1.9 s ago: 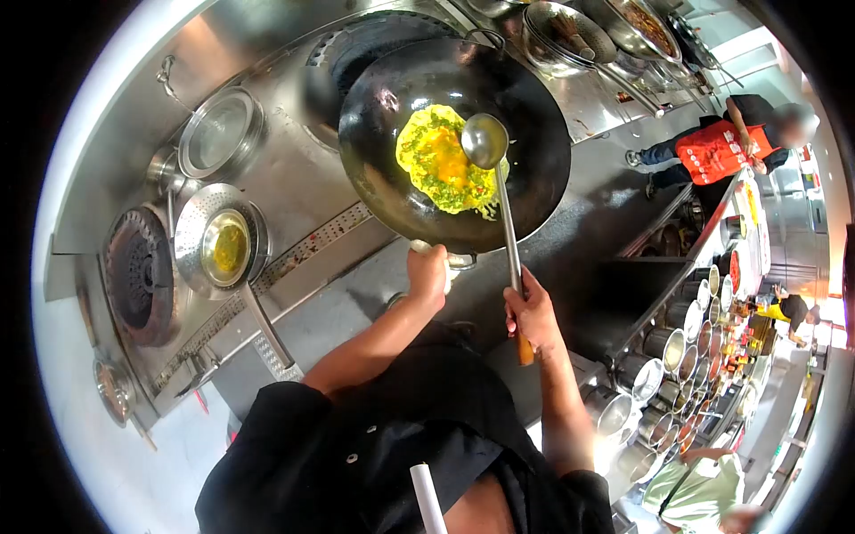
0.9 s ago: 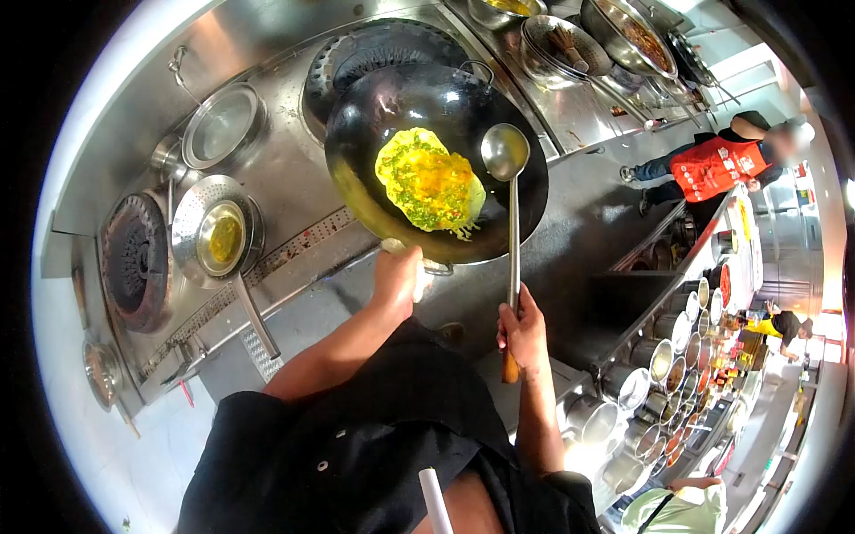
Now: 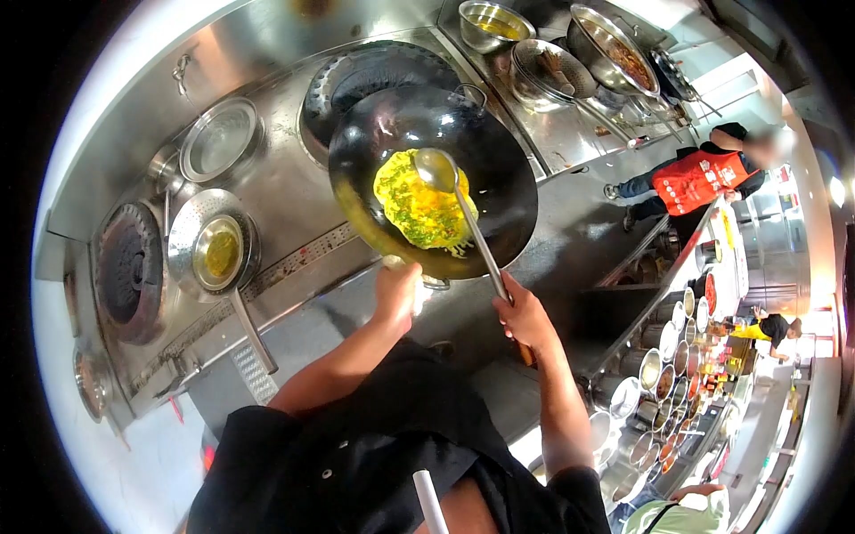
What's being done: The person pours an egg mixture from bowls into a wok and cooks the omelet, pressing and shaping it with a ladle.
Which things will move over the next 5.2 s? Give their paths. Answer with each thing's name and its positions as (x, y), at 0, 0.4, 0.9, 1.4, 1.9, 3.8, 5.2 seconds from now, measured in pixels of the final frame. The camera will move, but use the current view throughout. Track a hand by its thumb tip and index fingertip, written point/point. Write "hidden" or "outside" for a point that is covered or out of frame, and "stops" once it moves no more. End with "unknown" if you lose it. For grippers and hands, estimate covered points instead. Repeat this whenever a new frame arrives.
black wok: (433, 182) (434, 182) (435, 182) (427, 170) (426, 167) (479, 201) (429, 166)
long steel ladle with wooden grip: (478, 238) (478, 237) (486, 242) (498, 239) (499, 240) (480, 279) (483, 246)
folded white cloth: (401, 267) (402, 267) (403, 268) (386, 255) (383, 253) hidden (406, 270)
yellow omelet with green herbs: (423, 200) (425, 200) (427, 200) (417, 184) (420, 181) (463, 241) (424, 176)
left hand: (418, 264)/(419, 265) (418, 264)/(417, 264) (418, 262)/(419, 266) (400, 256)/(399, 250) (398, 254)/(396, 246) (427, 291)/(440, 294) (410, 264)/(406, 256)
right hand: (497, 300)/(503, 270) (493, 299)/(499, 271) (497, 304)/(505, 278) (502, 306)/(510, 281) (500, 306)/(510, 282) (482, 351)/(481, 345) (501, 308)/(502, 283)

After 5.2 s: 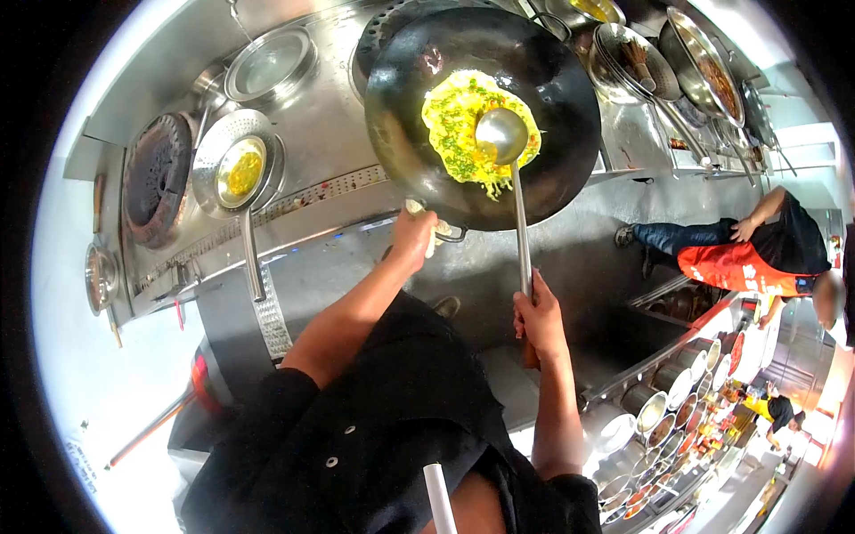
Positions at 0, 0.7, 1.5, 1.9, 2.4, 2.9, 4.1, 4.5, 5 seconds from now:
black wok: (482, 119) (489, 119) (489, 118) (489, 116) (490, 115) (492, 118) (489, 116) (497, 118) (518, 109)
long steel ladle with wooden grip: (520, 220) (511, 222) (515, 220) (495, 214) (497, 187) (516, 218) (487, 194) (545, 209) (612, 189)
folded white cloth: (429, 224) (427, 215) (431, 219) (430, 215) (430, 213) (432, 218) (429, 214) (433, 218) (447, 215)
yellow omelet with green herbs: (474, 128) (484, 130) (481, 125) (492, 124) (491, 125) (487, 123) (490, 126) (488, 130) (520, 125)
left hand: (435, 218)/(433, 209) (442, 224)/(440, 221) (444, 224)/(444, 219) (447, 222)/(442, 214) (445, 223)/(447, 214) (447, 220)/(444, 217) (446, 221)/(446, 219) (448, 222)/(450, 217) (455, 198)/(457, 196)
right hand: (519, 295)/(530, 268) (502, 307)/(517, 275) (513, 295)/(516, 271) (497, 300)/(505, 271) (502, 278)/(515, 248) (514, 300)/(522, 271) (496, 278)/(506, 247) (533, 303)/(547, 272) (587, 308)/(606, 272)

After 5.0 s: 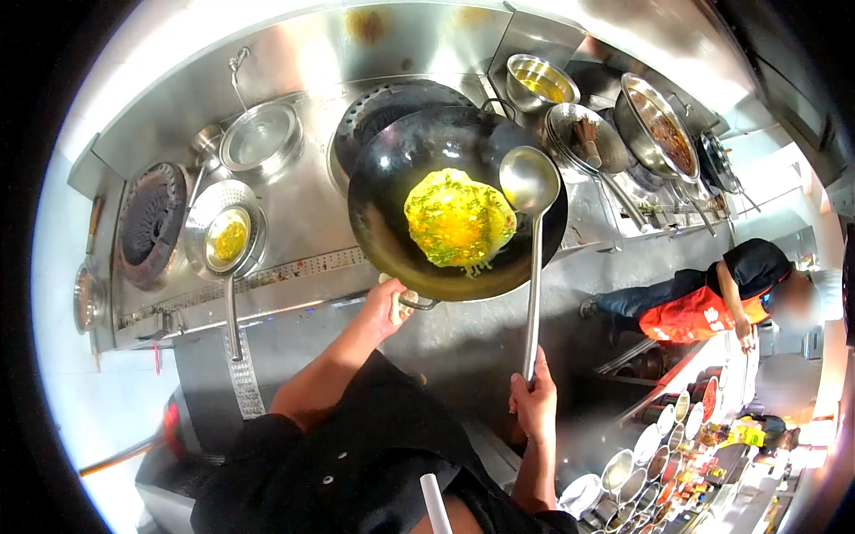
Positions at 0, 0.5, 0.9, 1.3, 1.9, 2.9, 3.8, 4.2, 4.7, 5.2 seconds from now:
black wok: (458, 204) (437, 136) (429, 123) (428, 120) (427, 121) (415, 121) (426, 124) (432, 129) (432, 131) (422, 128)
long steel ladle with wooden grip: (536, 271) (509, 213) (494, 184) (502, 173) (504, 166) (496, 171) (510, 166) (519, 164) (524, 168) (521, 171)
folded white cloth: (395, 299) (386, 237) (385, 218) (391, 211) (389, 205) (381, 199) (414, 208) (441, 214) stops
yellow omelet with green herbs: (460, 219) (437, 148) (429, 133) (429, 131) (431, 133) (416, 136) (430, 140) (438, 144) (435, 145) (425, 142)
left hand: (403, 285)/(404, 283) (394, 225)/(393, 227) (393, 207)/(395, 211) (397, 198)/(399, 201) (396, 190)/(399, 192) (388, 180)/(384, 182) (414, 189)/(415, 195) (436, 196)/(437, 199) (438, 197)/(441, 200) (434, 198)/(432, 200)
right hand: (515, 378)/(533, 345) (491, 311)/(508, 282) (485, 269)/(502, 244) (503, 249)/(514, 227) (508, 240)/(515, 215) (504, 249)/(513, 222) (544, 239)/(539, 214) (557, 232)/(550, 207) stops

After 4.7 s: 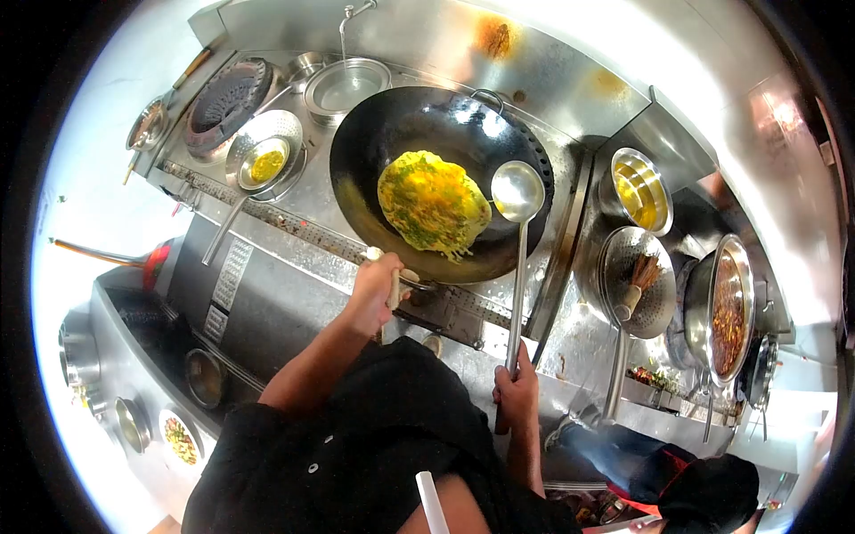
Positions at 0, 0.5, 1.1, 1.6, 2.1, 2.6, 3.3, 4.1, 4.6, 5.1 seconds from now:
black wok: (438, 186) (431, 178) (421, 171) (426, 178) (415, 184) (417, 191) (423, 193) (425, 198) (423, 196) (439, 211)
long steel ladle with wooden grip: (520, 280) (516, 281) (518, 275) (539, 273) (561, 284) (582, 274) stops
folded white cloth: (394, 280) (392, 278) (390, 268) (425, 280) (441, 284) (466, 281) (481, 283) (486, 287) (485, 286) (478, 300)
yellow omelet with green herbs: (433, 203) (425, 194) (417, 189) (423, 195) (415, 199) (418, 206) (423, 208) (425, 213) (424, 212) (438, 232)
left hand: (397, 258)/(401, 262) (394, 257)/(394, 256) (408, 264)/(408, 262) (442, 273)/(436, 268) (457, 275)/(447, 271) (478, 271)/(466, 270) (491, 273)/(476, 276) (497, 276)/(481, 278) (494, 276)/(479, 276) (492, 292)/(481, 298)
right hand: (499, 369)/(517, 338) (497, 367)/(515, 338) (503, 366)/(522, 334) (539, 368)/(546, 333) (573, 374)/(575, 338) (611, 356)/(600, 320) stops

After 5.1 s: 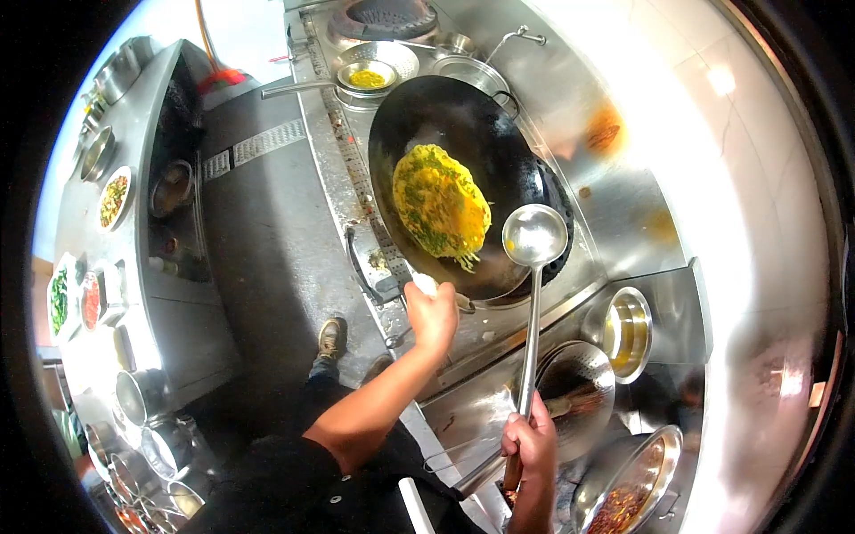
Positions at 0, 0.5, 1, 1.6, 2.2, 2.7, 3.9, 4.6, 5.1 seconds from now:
black wok: (456, 188) (459, 200) (446, 197) (442, 203) (448, 206) (446, 169) (454, 162) (458, 176) (448, 183)
long steel ladle with wooden grip: (533, 331) (528, 336) (507, 343) (498, 341) (508, 343) (503, 341) (515, 334) (515, 327) (478, 309)
folded white cloth: (425, 284) (394, 273) (376, 258) (377, 287) (372, 287) (368, 233) (426, 271) (420, 287) (396, 293)
yellow omelet with green herbs: (441, 203) (438, 219) (429, 218) (430, 225) (441, 230) (420, 178) (442, 171) (452, 185) (438, 195)
left hand: (442, 285)/(428, 287) (418, 278)/(419, 283) (400, 265)/(406, 271) (392, 263)/(395, 270) (384, 265)/(388, 269) (390, 238)/(392, 242) (441, 269)/(426, 261) (435, 289)/(428, 276) (402, 279)/(405, 277)
right hand: (511, 418)/(522, 384) (497, 428)/(512, 390) (468, 430)/(486, 397) (456, 425)/(472, 397) (458, 429)/(483, 398) (452, 427)/(478, 398) (482, 424)/(502, 391) (480, 424)/(501, 390) (471, 403)/(490, 364)

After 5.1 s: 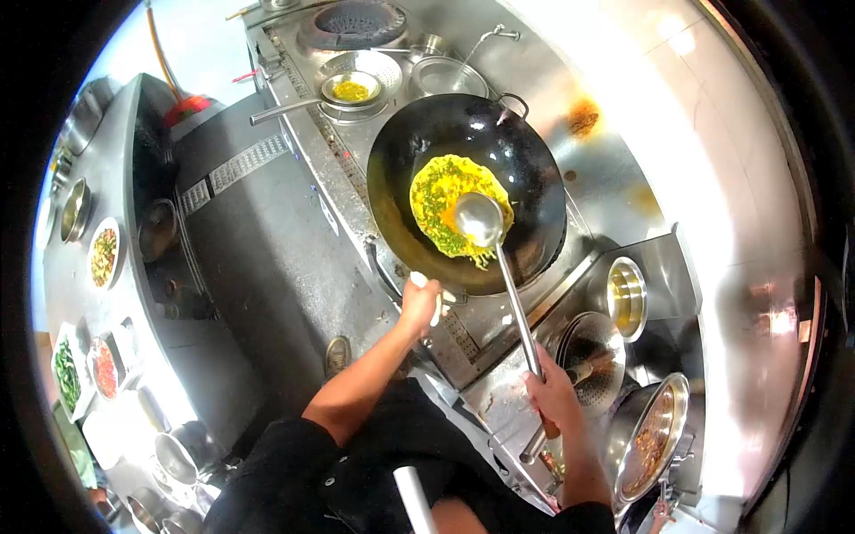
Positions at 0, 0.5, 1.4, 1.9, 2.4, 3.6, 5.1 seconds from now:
black wok: (466, 194) (461, 197) (460, 206) (475, 192) (469, 194) (418, 254) (416, 253)
long steel ladle with wooden grip: (516, 300) (493, 280) (542, 263) (540, 308) (521, 298) (422, 353) (411, 333)
folded white cloth: (434, 298) (422, 300) (416, 290) (414, 275) (404, 292) (323, 312) (322, 312)
yellow omelet with green herbs: (458, 206) (454, 212) (452, 221) (466, 201) (465, 203) (408, 260) (407, 259)
left hand: (438, 284)/(440, 282) (427, 286)/(429, 285) (429, 291)/(426, 287) (428, 277)/(425, 267) (413, 282)/(416, 281) (334, 307)/(335, 308) (333, 311)/(334, 314)
right hand: (527, 377)/(533, 343) (501, 347)/(507, 321) (517, 357)/(519, 356) (505, 387)/(505, 387) (487, 368)/(489, 369) (384, 413)/(414, 394) (376, 392)/(402, 372)

